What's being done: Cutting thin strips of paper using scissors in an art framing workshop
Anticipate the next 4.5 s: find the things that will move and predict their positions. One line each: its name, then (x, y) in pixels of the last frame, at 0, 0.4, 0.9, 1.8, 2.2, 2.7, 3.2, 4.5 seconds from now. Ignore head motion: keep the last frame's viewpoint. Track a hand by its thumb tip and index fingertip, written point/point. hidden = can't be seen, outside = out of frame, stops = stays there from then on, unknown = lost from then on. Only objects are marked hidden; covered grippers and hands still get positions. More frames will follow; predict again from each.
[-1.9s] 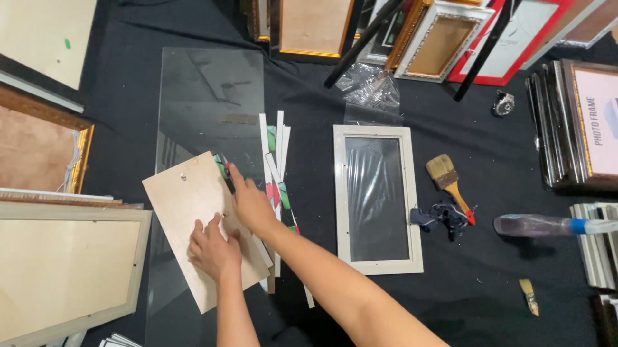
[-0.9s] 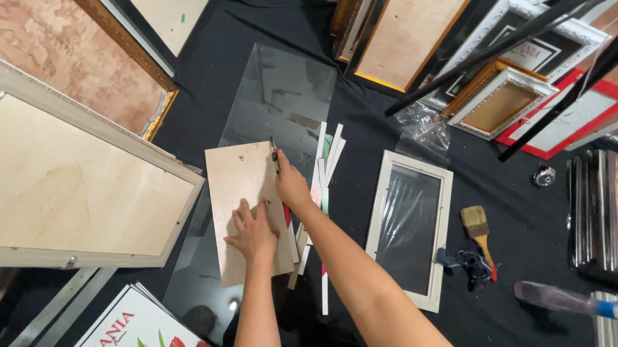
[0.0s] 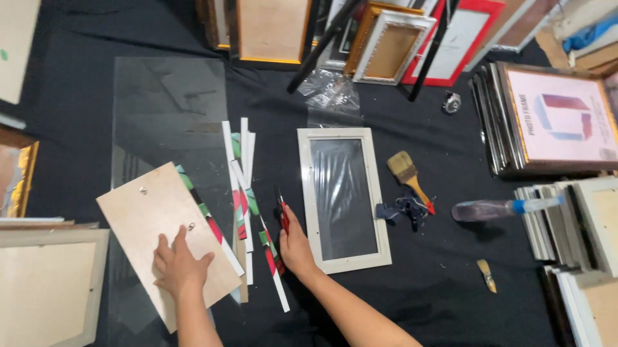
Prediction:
red utility knife: (284, 214) (248, 196) (192, 170) (183, 179) (223, 224) (196, 164) (185, 179) (215, 225)
right hand: (283, 230)/(287, 206) (249, 212)/(251, 188) (209, 194)/(197, 165) (198, 200)/(189, 175) (232, 244)/(223, 215) (202, 188)/(196, 158) (194, 197)/(187, 172) (226, 244)/(218, 218)

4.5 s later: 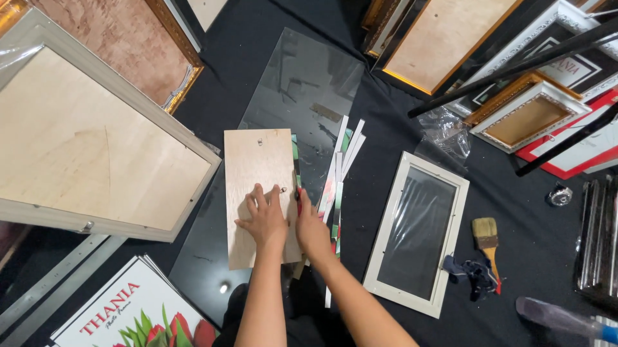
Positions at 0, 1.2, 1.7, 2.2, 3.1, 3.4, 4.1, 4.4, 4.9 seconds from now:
red utility knife: (299, 198) (293, 146) (301, 154) (303, 208) (301, 157) (294, 154) (316, 153) (312, 153) (293, 151)
left hand: (284, 223)/(275, 189) (272, 244)/(271, 199) stops
right hand: (302, 218)/(304, 193) (297, 165)/(298, 142) (301, 171)/(304, 147) (308, 242)/(307, 211) (302, 172)/(304, 148) (297, 177)/(298, 153) (303, 173)/(320, 149) (301, 173)/(315, 149) (296, 168)/(297, 148)

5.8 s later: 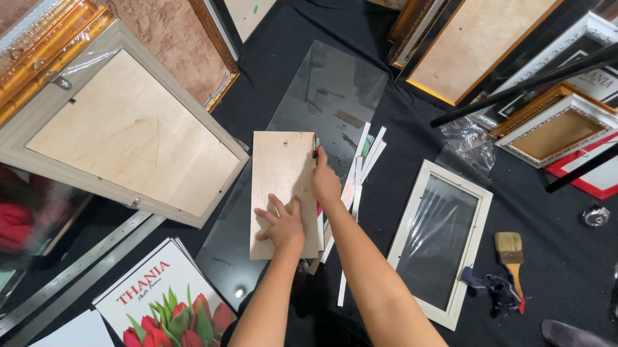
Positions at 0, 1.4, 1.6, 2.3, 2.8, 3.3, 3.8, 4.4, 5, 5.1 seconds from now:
red utility knife: (316, 152) (322, 155) (316, 156) (323, 151) (323, 171) (320, 207) (316, 149) (340, 175) (330, 162) (330, 161)
right hand: (317, 170)/(320, 150) (322, 169)/(327, 151) (317, 174)/(323, 153) (324, 168)/(329, 147) (322, 189)/(327, 168) (323, 236)/(326, 209) (318, 166)/(321, 144) (333, 197)/(343, 170) (318, 177)/(333, 154) (325, 178)/(334, 154)

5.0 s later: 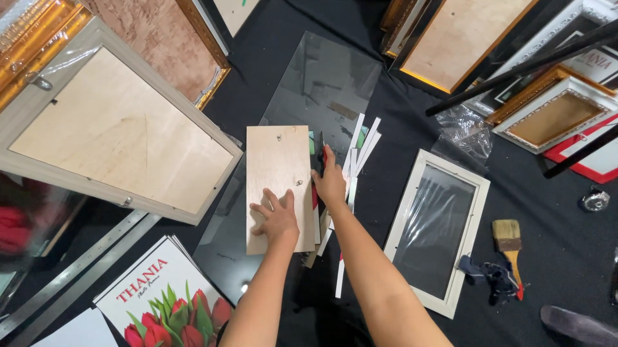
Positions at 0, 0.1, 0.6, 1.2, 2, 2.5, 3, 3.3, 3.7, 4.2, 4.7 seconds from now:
red utility knife: (324, 154) (325, 154) (308, 149) (315, 148) (308, 149) (314, 145) (327, 150) (329, 157) (328, 148) (315, 188) (315, 195)
right hand: (313, 170)/(327, 146) (321, 171)/(329, 146) (308, 169)/(313, 144) (315, 164)/(318, 143) (311, 166)/(312, 144) (315, 159)/(318, 137) (320, 171)/(329, 142) (318, 173)/(332, 152) (323, 167)/(333, 142) (316, 202)/(317, 181) (317, 215)/(317, 189)

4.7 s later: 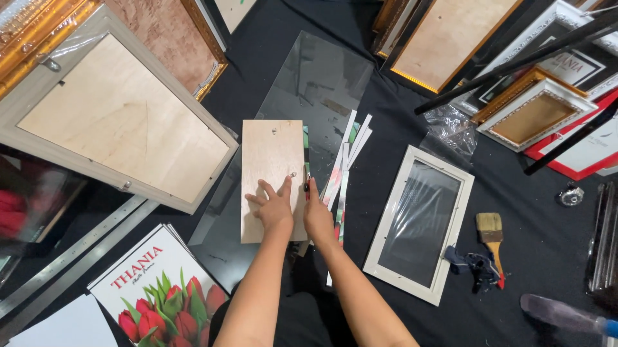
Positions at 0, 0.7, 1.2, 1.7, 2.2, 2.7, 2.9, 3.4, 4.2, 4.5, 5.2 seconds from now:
red utility knife: (308, 185) (308, 189) (317, 220) (307, 184) (315, 247) (365, 269) (372, 273) (372, 275) (357, 274) (333, 234) (305, 193)
left hand: (278, 220)/(286, 180) (280, 217)/(286, 179) (278, 221)/(285, 176) (284, 218)/(287, 179) (284, 222)/(281, 187) (291, 205)/(281, 193) (299, 223)/(288, 213) (296, 240)/(283, 231) (289, 226)/(278, 210) (299, 235)/(288, 208) (284, 236)/(289, 209)
right hand: (309, 204)/(310, 179) (311, 219)/(311, 192) (319, 241)/(321, 217) (307, 204)/(308, 179) (317, 265)/(318, 239) (360, 282)/(369, 261) (367, 286)/(374, 267) (368, 288)/(373, 275) (353, 287)/(358, 273) (329, 247)/(334, 234) (306, 215)/(309, 190)

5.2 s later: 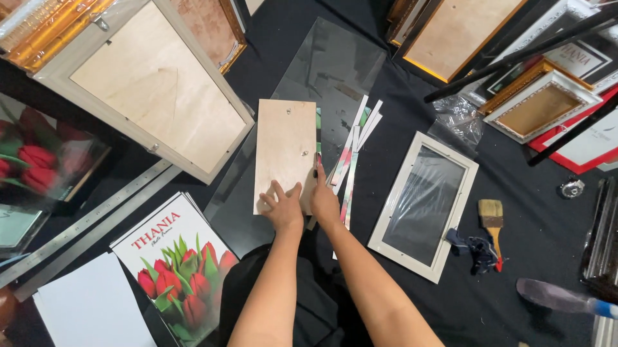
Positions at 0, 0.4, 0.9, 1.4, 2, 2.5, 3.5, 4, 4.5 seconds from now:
red utility knife: (317, 168) (323, 201) (336, 144) (340, 149) (317, 180) (322, 196) (319, 192) (336, 180) (324, 161)
left hand: (293, 211)/(299, 185) (301, 215)/(299, 187) (291, 217)/(301, 177) (290, 217)/(302, 176) (291, 215)/(301, 176) (290, 216)/(302, 177) (291, 215)/(302, 175) (291, 216)/(303, 177) (291, 208)/(302, 171)
right hand: (317, 189)/(320, 165) (323, 216)/(324, 192) (316, 160)/(339, 137) (332, 158)/(342, 143) (315, 200)/(318, 173) (322, 212)/(322, 189) (321, 211)/(321, 187) (330, 198)/(337, 174) (318, 179)/(327, 153)

